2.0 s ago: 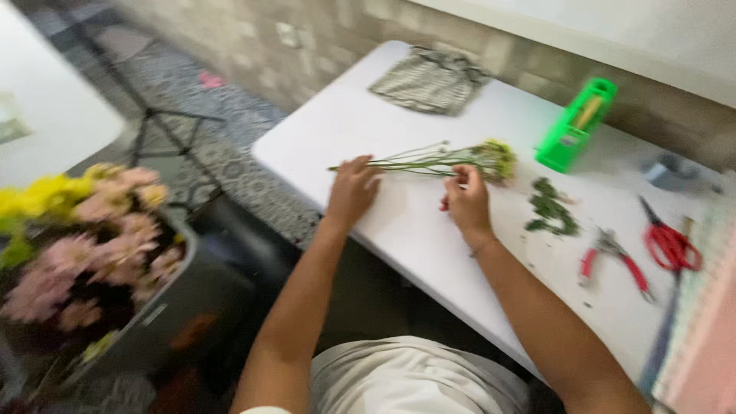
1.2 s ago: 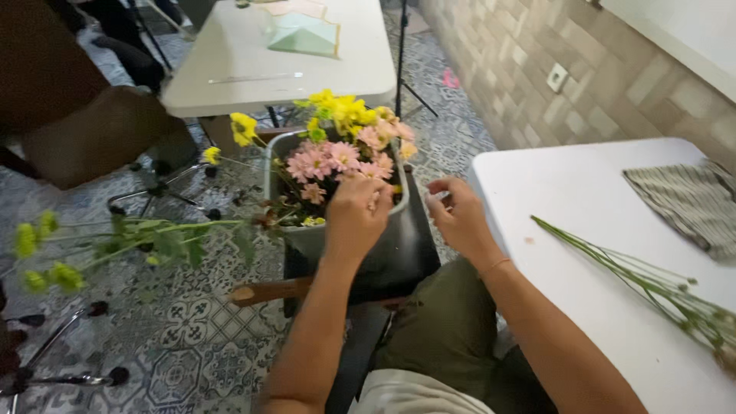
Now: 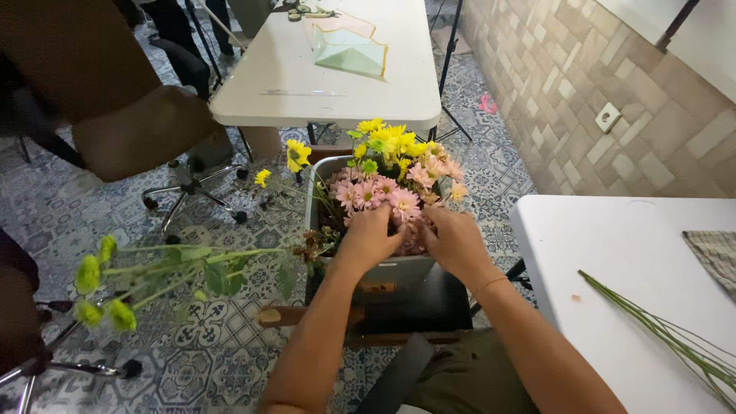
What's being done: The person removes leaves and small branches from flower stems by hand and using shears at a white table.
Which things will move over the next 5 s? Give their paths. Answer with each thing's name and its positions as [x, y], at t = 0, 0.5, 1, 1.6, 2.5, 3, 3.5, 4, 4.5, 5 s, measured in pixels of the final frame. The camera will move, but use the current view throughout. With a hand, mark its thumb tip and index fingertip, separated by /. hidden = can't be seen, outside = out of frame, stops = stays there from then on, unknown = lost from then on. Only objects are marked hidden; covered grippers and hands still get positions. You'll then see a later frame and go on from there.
bunch of pink daisies: [377, 195] [317, 196] [296, 188] [306, 182] [305, 184] [316, 188] [318, 191] [308, 188] [308, 193] [305, 199]
left hand: [407, 232]/[391, 231] [345, 216]/[331, 201] [308, 204]/[303, 210] [342, 205]/[311, 175] [312, 213]/[305, 207] [331, 220]/[323, 203] [328, 239]/[329, 227] [316, 221]/[311, 197] [313, 223]/[304, 195] [305, 231]/[286, 200]
right hand: [423, 227]/[425, 223] [379, 226]/[375, 208] [362, 212]/[364, 188] [353, 204]/[349, 182] [348, 222]/[345, 196] [343, 217]/[358, 216] [345, 220]/[359, 227] [349, 220]/[360, 223] [355, 212]/[361, 202] [353, 223]/[343, 226]

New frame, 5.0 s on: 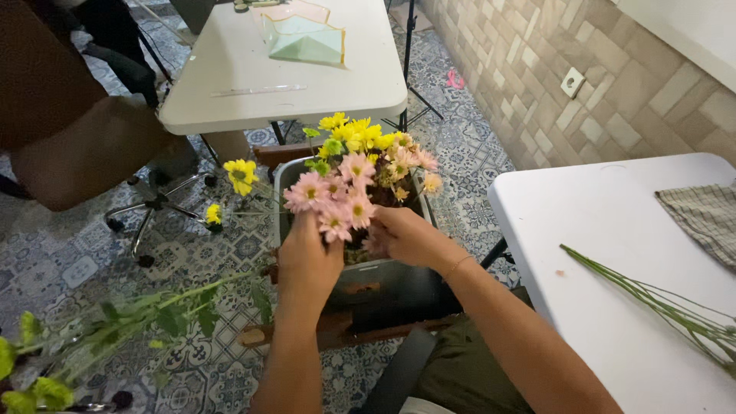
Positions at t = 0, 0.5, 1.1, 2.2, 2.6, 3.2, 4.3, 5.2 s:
pale peach flower stem: [417, 164] [417, 164] [419, 164] [416, 169] [416, 169] [412, 170] [478, 141] [480, 175]
bunch of pink daisies: [332, 201] [309, 214] [279, 209] [281, 215] [276, 221] stops
left hand: [330, 232]/[314, 197] [377, 238]/[384, 204] [324, 220]/[328, 180] [372, 220]/[374, 212] [356, 234]/[353, 223] [371, 240]/[364, 235] [398, 224]/[388, 202] [403, 200]/[418, 182]
right hand: [381, 228]/[371, 229] [352, 270]/[334, 233] [405, 199]/[403, 202] [329, 285]/[345, 277] [406, 214]/[390, 203] [399, 193]/[399, 203] [487, 142]/[490, 153] [531, 219]/[518, 216]

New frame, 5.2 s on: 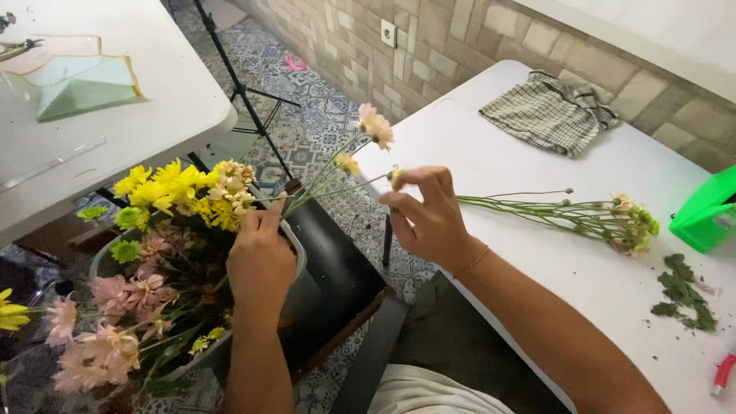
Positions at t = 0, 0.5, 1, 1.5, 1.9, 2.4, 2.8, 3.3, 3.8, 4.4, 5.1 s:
pale peach flower stem: [328, 178] [364, 140] [466, 145] [594, 211] [628, 255] [685, 274] [721, 282] outside outside outside outside
left hand: [270, 229]/[279, 202] [345, 206]/[326, 168] [415, 226]/[417, 181] [479, 243]/[491, 228] [500, 248]/[514, 238] [538, 258]/[551, 252] [588, 286]/[596, 278] [646, 319]/[661, 328] [655, 333]/[671, 333] [653, 325]/[654, 324] [658, 347]/[659, 339]
right hand: [394, 202]/[381, 205] [333, 176]/[327, 178] [439, 165]/[421, 168] [573, 214]/[554, 202] [609, 256]/[602, 225] [685, 275]/[674, 243] [688, 271]/[674, 253] outside/[730, 275] outside outside outside

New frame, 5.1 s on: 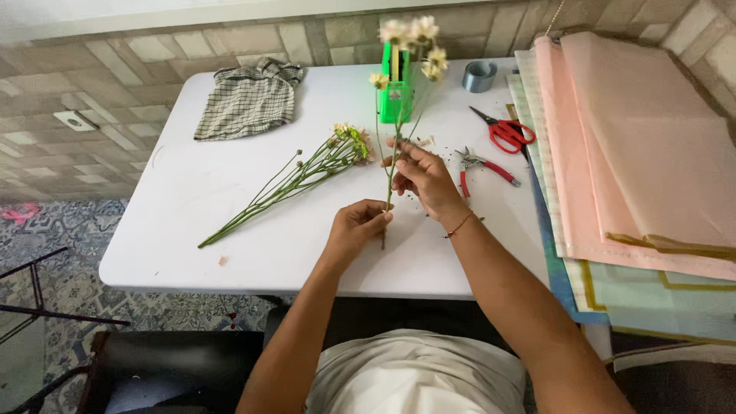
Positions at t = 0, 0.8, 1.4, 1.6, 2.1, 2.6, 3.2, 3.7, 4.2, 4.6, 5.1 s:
pale peach flower stem: [396, 138] [354, 128] [309, 155] [310, 158] [305, 159] [284, 172] [286, 182] [284, 186] stops
red-handled pruning shears: [477, 168] [477, 168] [477, 168] [477, 168] [502, 166] [451, 209] [447, 206] [447, 208] [444, 207] [447, 207] [446, 199]
left hand: [391, 217]/[390, 210] [391, 208]/[390, 203] [384, 203]/[385, 204] [382, 201]/[384, 201] [378, 182]/[383, 182] [373, 165]/[379, 161] stops
right hand: [397, 162]/[390, 143] [378, 185]/[369, 169] [401, 157]/[395, 150] [461, 153]/[473, 142] [465, 178]/[487, 167] [454, 176]/[435, 183] [428, 182]/[423, 202] [424, 187]/[424, 208] [423, 187]/[423, 206] [424, 187]/[423, 205] [428, 186]/[430, 205]

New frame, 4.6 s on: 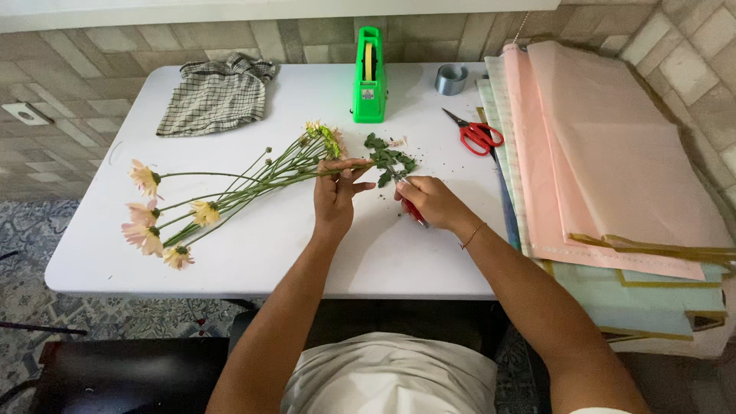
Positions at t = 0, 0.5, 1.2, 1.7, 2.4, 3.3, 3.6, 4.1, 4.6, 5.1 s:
pale peach flower stem: [255, 185] [255, 186] [253, 184] [257, 185] [251, 191] [259, 191] [263, 197] [254, 185] [266, 137] [313, 118]
red-handled pruning shears: [406, 193] [407, 186] [406, 194] [405, 194] [405, 192] [406, 184] [412, 185] [406, 190] [413, 183] [418, 173]
left hand: [346, 168]/[351, 164] [343, 166]/[349, 163] [342, 166]/[347, 163] [351, 169]/[355, 168] [341, 169]/[344, 173] [346, 169]/[347, 175] [345, 168]/[348, 174] [335, 168]/[342, 173] [338, 155]/[337, 140] [371, 159]/[375, 150]
right hand: [398, 185]/[397, 204] [402, 184]/[404, 204] [396, 185]/[395, 206] [396, 180]/[394, 204] [397, 183]/[399, 203] [395, 181]/[400, 202] [400, 186]/[413, 166] [392, 196]/[406, 175] [403, 196]/[406, 199] [398, 193]/[400, 183]

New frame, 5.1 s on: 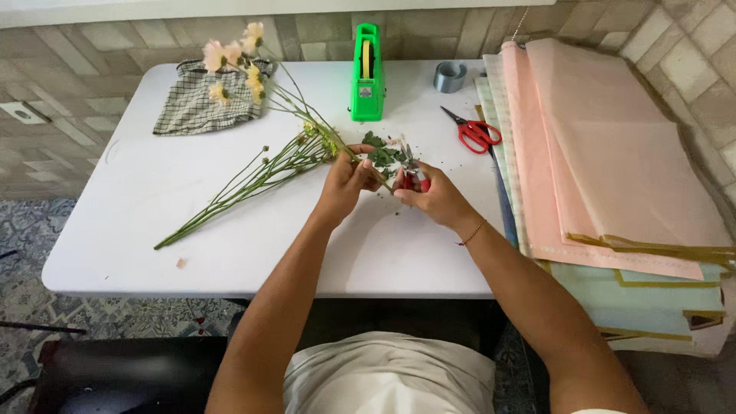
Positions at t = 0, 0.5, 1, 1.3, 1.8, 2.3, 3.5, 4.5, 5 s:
pale peach flower stem: [308, 117] [306, 123] [288, 125] [276, 130] [277, 138] [277, 144] [282, 142] stops
red-handled pruning shears: [412, 174] [413, 171] [411, 173] [407, 180] [399, 182] stops
left hand: [367, 159]/[371, 149] [379, 171]/[383, 172] [367, 163]/[370, 171] [353, 157]/[357, 163] stops

